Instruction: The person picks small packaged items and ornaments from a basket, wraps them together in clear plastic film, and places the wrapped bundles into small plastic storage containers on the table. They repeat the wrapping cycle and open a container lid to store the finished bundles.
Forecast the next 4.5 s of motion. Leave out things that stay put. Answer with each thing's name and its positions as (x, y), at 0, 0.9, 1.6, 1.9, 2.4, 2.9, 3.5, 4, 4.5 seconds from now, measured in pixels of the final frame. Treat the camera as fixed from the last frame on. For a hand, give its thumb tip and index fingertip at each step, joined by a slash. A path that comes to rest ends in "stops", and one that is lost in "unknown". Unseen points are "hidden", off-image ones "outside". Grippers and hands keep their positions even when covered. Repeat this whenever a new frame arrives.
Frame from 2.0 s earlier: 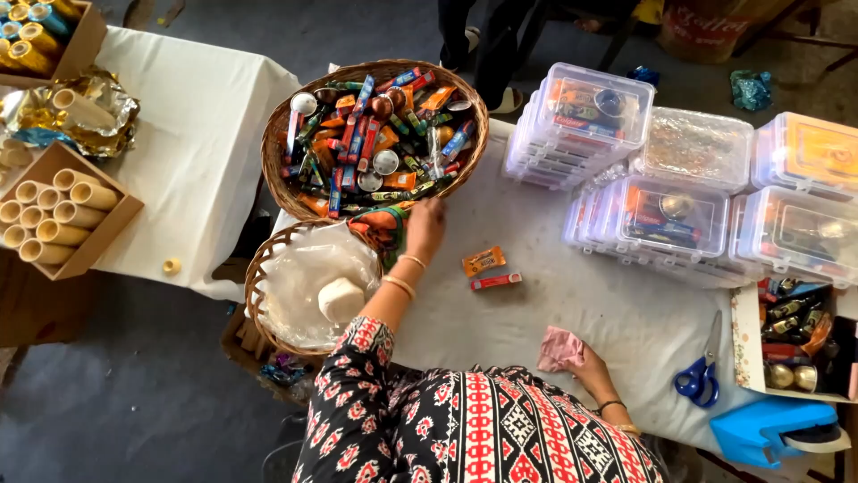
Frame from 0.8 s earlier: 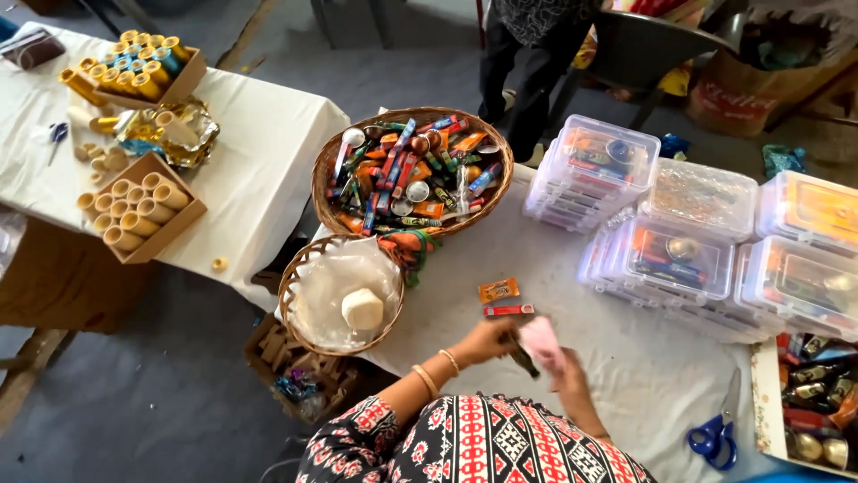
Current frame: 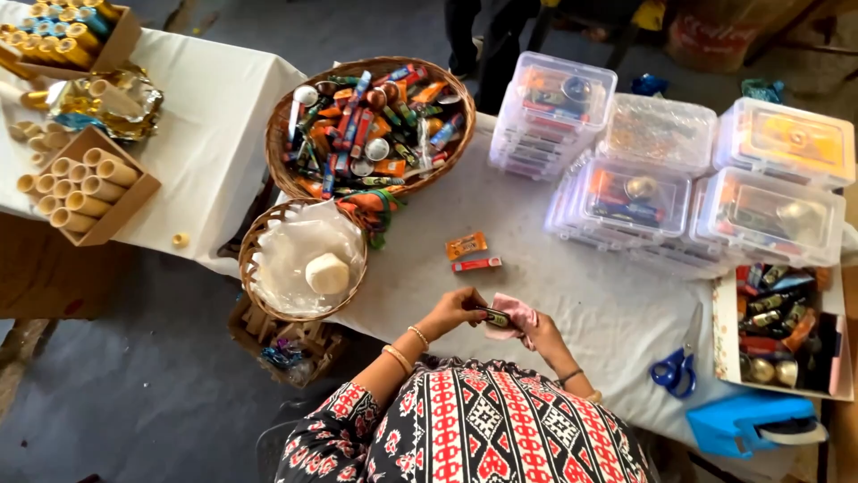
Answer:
pink cloth: (513, 317) (548, 322) (546, 320) (545, 321) (547, 323) (545, 299) (527, 258) (542, 311) (537, 334)
dark green wrapped tube: (495, 317) (471, 279) stops
shiny purple ball: hidden hidden hidden hidden hidden (461, 240) (520, 276) (532, 290) (499, 251)
left hand: (485, 313)/(484, 306) (460, 286)/(456, 278) (387, 158)/(384, 132) (392, 162)/(387, 152) (370, 168)/(359, 140) (460, 246)/(463, 227) (525, 285)/(520, 273) (534, 299)/(528, 289) (505, 257)/(496, 243)
right hand: (517, 314)/(515, 323) (543, 335)/(562, 319) (537, 337)/(564, 317) (535, 340)/(560, 320) (536, 343)/(563, 325) (580, 299)/(555, 298) (542, 275)/(526, 262) (550, 295)/(537, 289) (537, 338)/(545, 335)

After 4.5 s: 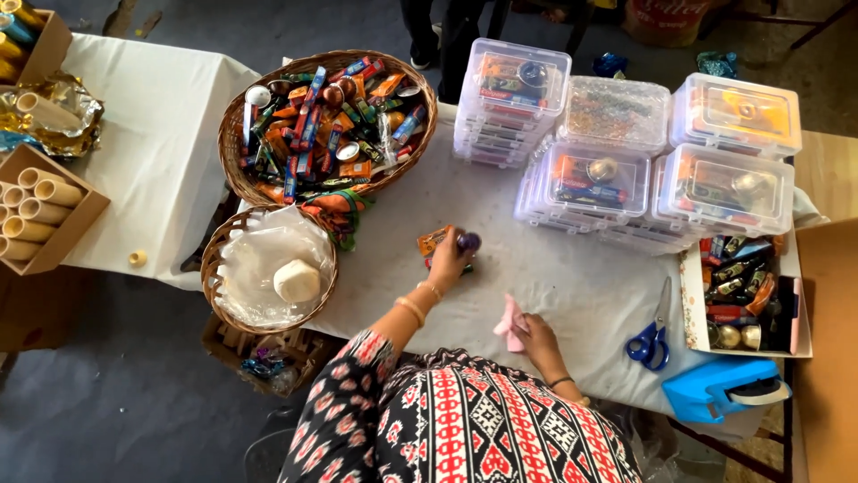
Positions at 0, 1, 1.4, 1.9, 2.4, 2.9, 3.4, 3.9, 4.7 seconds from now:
pink cloth: (511, 323) (524, 327) (522, 326) (520, 317) (531, 304) stops
clear plastic bag: hidden hidden hidden hidden hidden hidden (260, 291) (260, 282) (288, 291)
cream-white stone weight: (296, 280) (296, 280) (296, 280) (296, 280) (296, 280) (290, 284) (293, 265) (301, 254) (310, 278)
left hand: (475, 249)/(464, 236) (311, 292)/(312, 278) (249, 281)/(219, 270) (261, 292)/(243, 285) (259, 295)/(246, 290) (252, 297)/(248, 294) (225, 294)/(228, 294) (232, 293)/(226, 290) (258, 275)/(256, 274)
right hand: (512, 326)/(520, 323) (523, 331)/(531, 323) (522, 331)/(529, 326) (519, 316)/(530, 309) (368, 267)/(364, 251) (284, 310)/(258, 270) (274, 285)/(273, 249) (283, 262)/(284, 236) (350, 238)/(332, 230)

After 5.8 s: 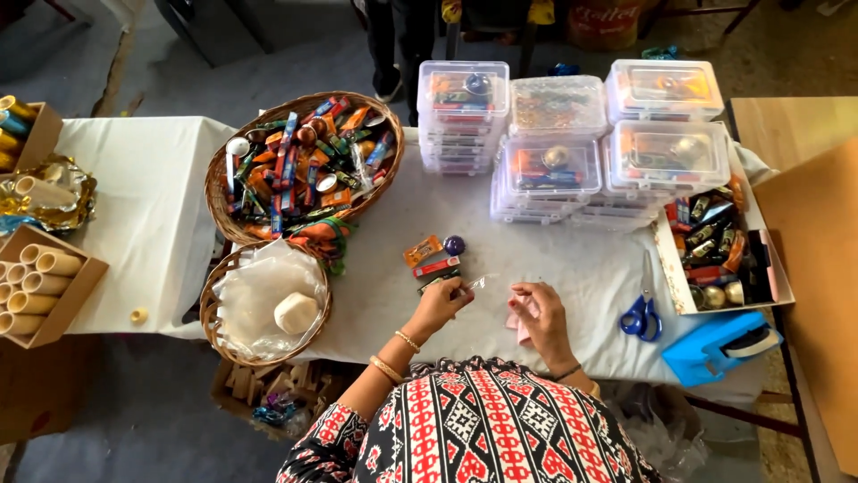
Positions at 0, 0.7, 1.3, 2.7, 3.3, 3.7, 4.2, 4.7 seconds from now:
dark green wrapped tube: (432, 286) (432, 286) (432, 286) (432, 286) (432, 286) (432, 286) (453, 291) (437, 296)
clear plastic bag: (483, 287) (497, 289) (496, 278) (475, 282) (453, 308) (406, 303) (405, 299) (424, 286)
left hand: (472, 295)/(468, 294) (476, 298)/(471, 298) (460, 271)/(467, 271) (450, 286)/(435, 251) (447, 335)/(460, 293) (402, 336)/(390, 285) (400, 329)/(390, 278) (425, 328)/(415, 269)
right hand: (514, 299)/(514, 288) (499, 318)/(503, 302) (522, 283)/(499, 274) (519, 283)/(480, 265) (468, 295)/(433, 295) (455, 277)/(448, 272) (458, 298)/(456, 284) (445, 300)/(444, 286)

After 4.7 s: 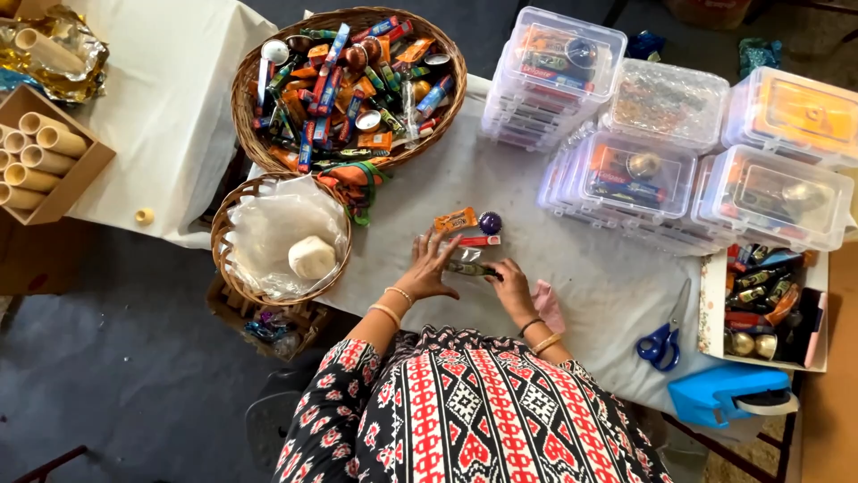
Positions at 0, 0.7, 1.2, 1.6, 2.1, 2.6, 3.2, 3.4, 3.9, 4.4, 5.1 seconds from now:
dark green wrapped tube: (472, 268) (443, 279) (446, 279) (437, 278) (430, 272) (423, 282) (427, 272) stops
small red and blue box: (479, 240) (479, 240) (479, 240) (479, 240) (479, 240) (479, 240) (471, 240) (473, 242) (494, 281) (439, 262) (432, 257)
clear plastic bag: (465, 259) (439, 264) (443, 266) (441, 267) (435, 262) (432, 263) (432, 261) (430, 263) (433, 263) (433, 257) (431, 255)
left hand: (455, 300)/(461, 240) (422, 261)/(407, 241) (428, 257)/(423, 250) (421, 252)/(422, 248) (412, 245)/(413, 244) (407, 240)/(406, 240) (406, 266)/(400, 251) (410, 271)/(407, 256) (411, 272)/(405, 247) stops
right hand: (483, 278)/(486, 263) (465, 287)/(461, 269) (469, 282)/(463, 270) (460, 292)/(455, 275) (452, 293)/(450, 267) (450, 292)/(438, 275) (494, 250)/(496, 229) (494, 252)/(494, 237) (514, 288)/(512, 280) (459, 271)/(458, 261) (485, 235)/(481, 231)

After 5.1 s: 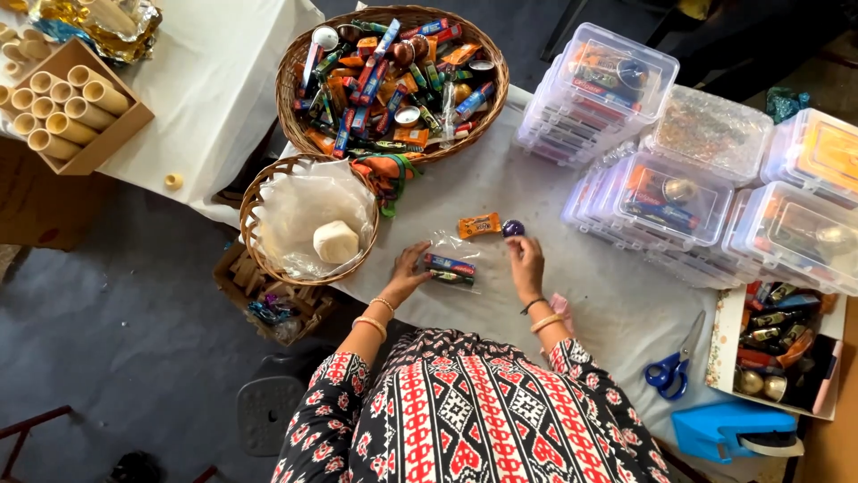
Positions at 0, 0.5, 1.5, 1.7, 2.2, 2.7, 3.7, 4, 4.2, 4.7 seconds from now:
dark green wrapped tube: (452, 278) (452, 278) (452, 278) (452, 278) (452, 278) (452, 278) (452, 278) (452, 278) (470, 266) (476, 266)
small red and blue box: (450, 264) (450, 264) (450, 264) (450, 264) (450, 264) (450, 264) (450, 264) (450, 264) (463, 257) (482, 254)
small orange packet: (479, 225) (477, 228) (459, 247) (456, 239) (456, 239) (456, 239) (456, 239) (456, 239) (448, 239) (442, 236)
shiny purple ball: (513, 229) (513, 229) (513, 229) (513, 229) (519, 232) (527, 250) (473, 245) (471, 245) (469, 241) (475, 238)
left hand: (430, 276)/(430, 243) (431, 278)/(432, 243) (431, 277)/(430, 241) (432, 277)/(429, 241) (450, 271)/(446, 237) (442, 273)/(438, 234) stops
right hand: (509, 246)/(506, 241) (486, 237)/(488, 222) (479, 259)/(486, 248) (497, 248)/(486, 247) (505, 234)/(496, 236) (516, 258)/(530, 238) (484, 248)/(492, 241) (503, 240)/(493, 243) (477, 253)/(486, 244) (488, 248)/(492, 245)

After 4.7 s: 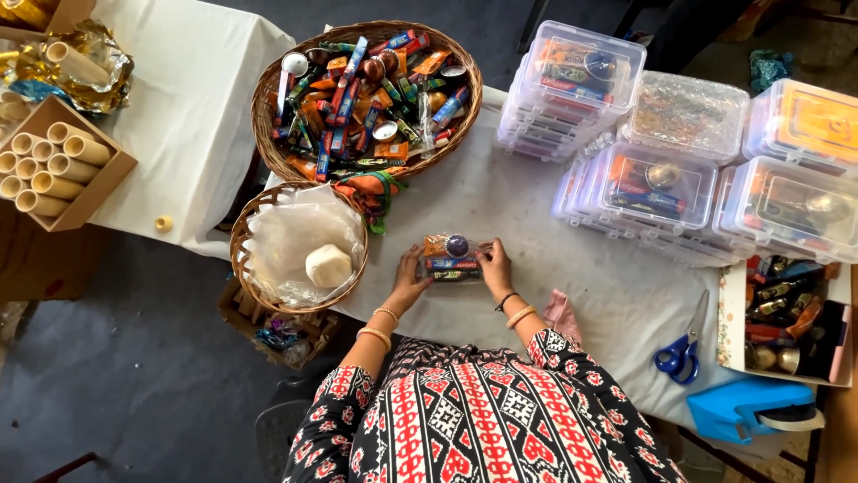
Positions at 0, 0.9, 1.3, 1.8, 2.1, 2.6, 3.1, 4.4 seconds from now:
pink cloth: (560, 315) (505, 281) (484, 255) (467, 271) (502, 270) (501, 281) (486, 290) (674, 310)
left hand: (432, 281)/(425, 245) (462, 270)/(458, 235) (467, 272)/(468, 240) (460, 266)/(468, 237) (469, 272)/(469, 238) (470, 271)/(470, 237) (473, 270)/(472, 236) (510, 298)/(532, 272)
right hand: (476, 250)/(480, 247) (504, 276)/(500, 258) (485, 260)/(486, 232) (470, 293)/(466, 265) (513, 287)/(508, 260) (512, 297)/(504, 270) (488, 309)/(484, 287) outside

